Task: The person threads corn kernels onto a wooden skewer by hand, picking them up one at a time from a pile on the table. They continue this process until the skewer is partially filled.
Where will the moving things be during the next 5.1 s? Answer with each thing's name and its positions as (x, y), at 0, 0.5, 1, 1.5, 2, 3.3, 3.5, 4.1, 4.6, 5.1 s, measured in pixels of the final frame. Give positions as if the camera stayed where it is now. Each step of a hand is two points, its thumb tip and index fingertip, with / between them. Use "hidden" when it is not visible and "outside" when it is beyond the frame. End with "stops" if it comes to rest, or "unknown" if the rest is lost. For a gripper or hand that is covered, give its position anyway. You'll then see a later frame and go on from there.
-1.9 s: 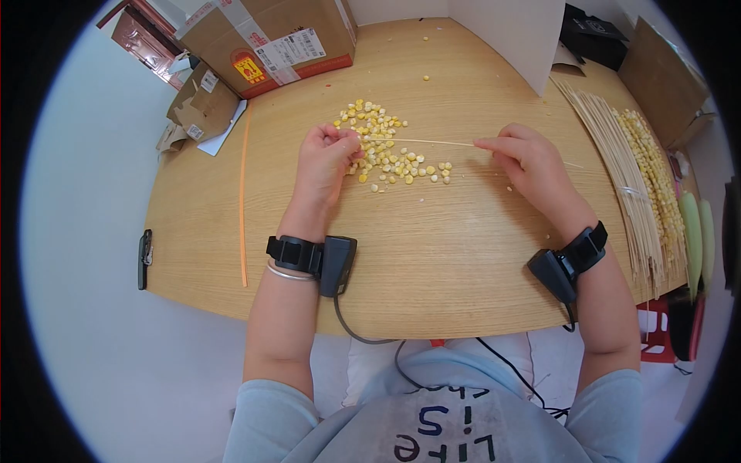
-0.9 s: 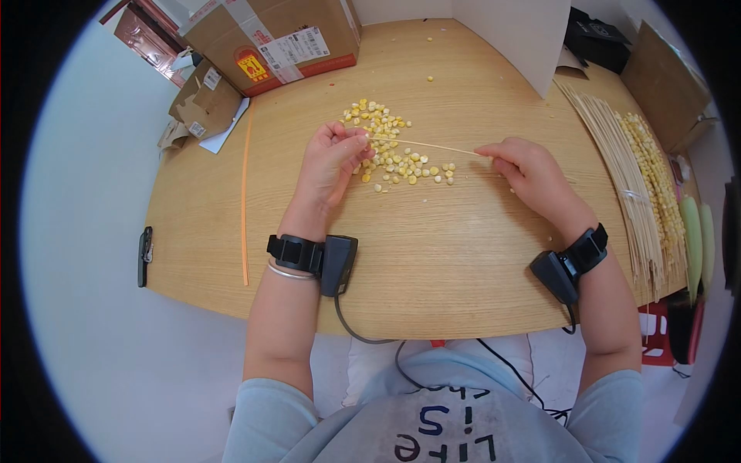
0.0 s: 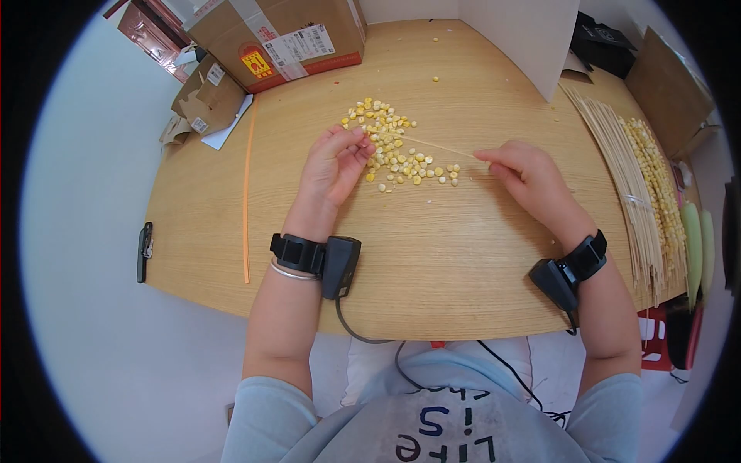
wooden skewer with corn kernels: (465, 154) (464, 156) (462, 158) (462, 158) (444, 151) (421, 146) (410, 146) (394, 138) (437, 148) (471, 142)
corn kernel: (365, 128) (367, 128) (369, 128) (370, 128) (345, 126) (328, 123) (344, 124) (409, 145) (432, 147) hidden
right hand: (496, 168)/(482, 156) (494, 169)/(479, 158) (490, 174)/(479, 162) (489, 174)/(477, 163) (493, 181)/(483, 146) (501, 174)/(506, 171) (493, 175)/(494, 175) (480, 188)/(482, 181) (497, 167)/(495, 157) (503, 157)/(497, 150)

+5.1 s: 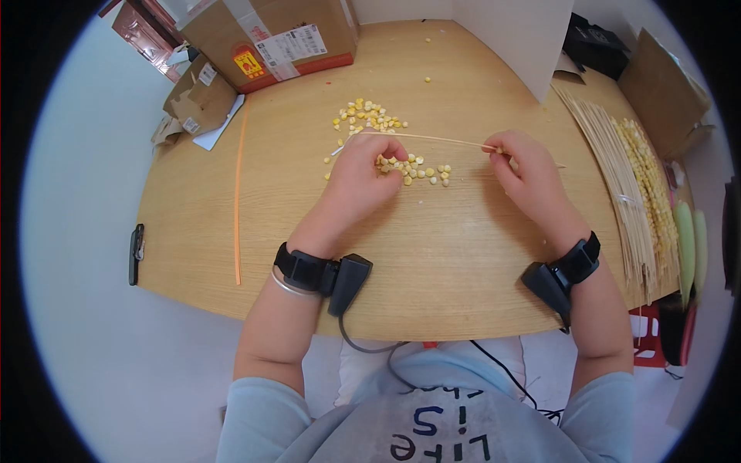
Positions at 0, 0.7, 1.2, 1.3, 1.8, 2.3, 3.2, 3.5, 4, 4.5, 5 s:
wooden skewer with corn kernels: (462, 142) (468, 145) (466, 145) (466, 148) (469, 148) (470, 151) (467, 152) (466, 155) (467, 156) (466, 156) (431, 145)
corn kernel: hidden (419, 183) (356, 131) (357, 130) (363, 133) (374, 135) (366, 125) (366, 126) (368, 127) (370, 129) (328, 121)
left hand: (398, 173)/(399, 162) (414, 182)/(412, 174) (350, 131)/(356, 125) (348, 131)/(353, 123) (354, 131)/(356, 125) (364, 134)/(365, 128) (355, 130)/(359, 125) (358, 129)/(360, 127) (359, 131)/(361, 129) (362, 133)/(362, 130) (321, 123)/(323, 126)
right hand: (494, 158)/(488, 151) (501, 155)/(493, 152) (495, 157)/(487, 152) (493, 159)/(485, 153) (493, 159)/(487, 155) (495, 160)/(490, 156) (489, 164)/(482, 159) (487, 167)/(479, 161) (486, 167)/(478, 162) (486, 168)/(478, 163) (498, 168)/(484, 137)

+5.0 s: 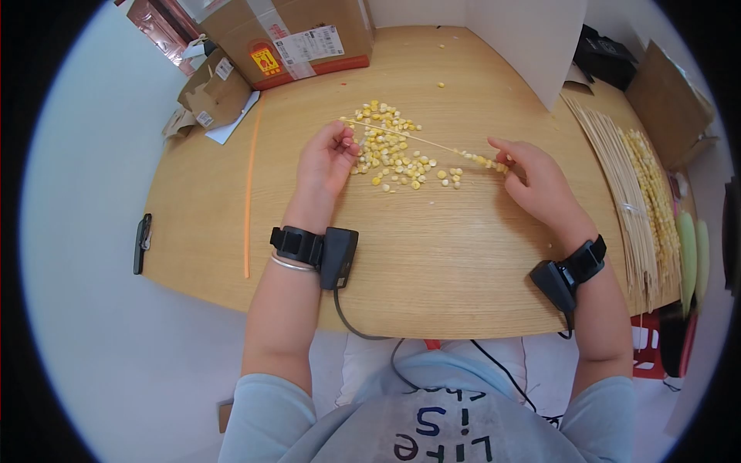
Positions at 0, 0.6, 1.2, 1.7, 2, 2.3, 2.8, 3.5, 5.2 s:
wooden skewer with corn kernels: (445, 148) (435, 147) (429, 146) (423, 142) (407, 137) (395, 134) (415, 137) (482, 144) (484, 146)
corn kernel: (345, 120) (335, 119) (330, 119) (337, 115) (389, 130) (413, 143) (428, 141) hidden hidden
left hand: (338, 122)/(340, 125) (329, 122)/(330, 123) (324, 122)/(327, 122) (331, 119)/(333, 123) (382, 132)/(381, 135) (408, 144)/(406, 146) (377, 126)/(387, 118) (411, 167)/(420, 151) (402, 168)/(400, 161)
right hand: (507, 173)/(495, 142) (505, 164)/(492, 147) (509, 173)/(510, 174) (506, 176)/(513, 172) (490, 185)/(497, 180) (485, 188)/(493, 184) (500, 174)/(505, 166) (505, 157)/(501, 150) (505, 160)/(501, 154)

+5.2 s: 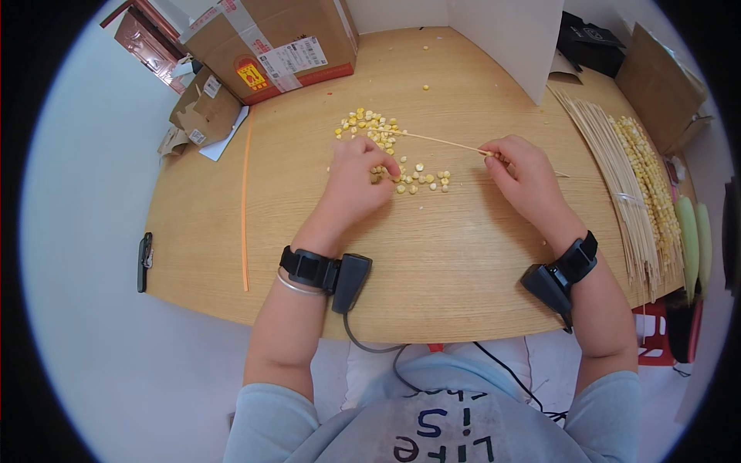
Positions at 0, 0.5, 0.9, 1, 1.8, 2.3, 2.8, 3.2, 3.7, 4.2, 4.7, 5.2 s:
wooden skewer with corn kernels: (469, 147) (469, 146) (472, 147) (471, 147) (469, 150) (479, 138) (477, 128) (476, 139) (472, 141) (465, 153) (467, 152) (473, 153)
corn kernel: hidden hidden hidden hidden (437, 193) hidden hidden hidden (374, 128) (372, 140) (374, 139) hidden
left hand: (389, 175)/(386, 168) (399, 182)/(395, 172) (423, 196)/(432, 180) (424, 197)/(431, 183) (432, 200)/(430, 190) (439, 196)/(443, 189) (421, 187)/(416, 177) (382, 153)/(379, 141) (363, 142)/(368, 131) (370, 147)/(369, 135) (369, 145)/(371, 136) (370, 145)/(359, 139)

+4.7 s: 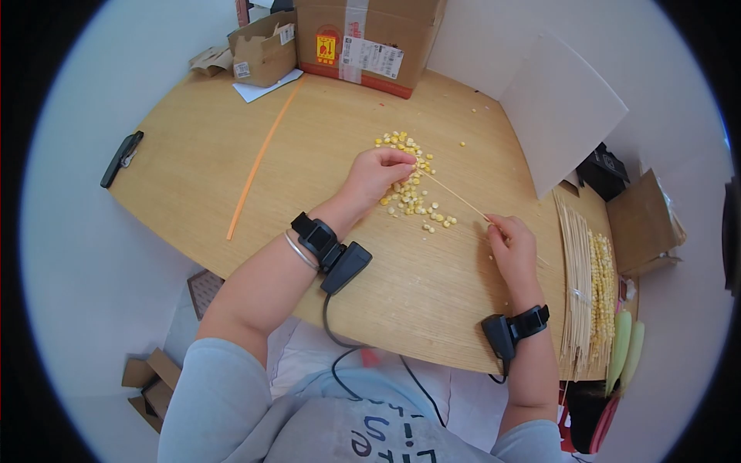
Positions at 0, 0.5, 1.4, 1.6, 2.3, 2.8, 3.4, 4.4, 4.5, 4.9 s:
corn kernel: (416, 166) hidden hidden hidden (413, 176) (412, 179) (413, 181) (416, 175) (416, 176) (414, 181)

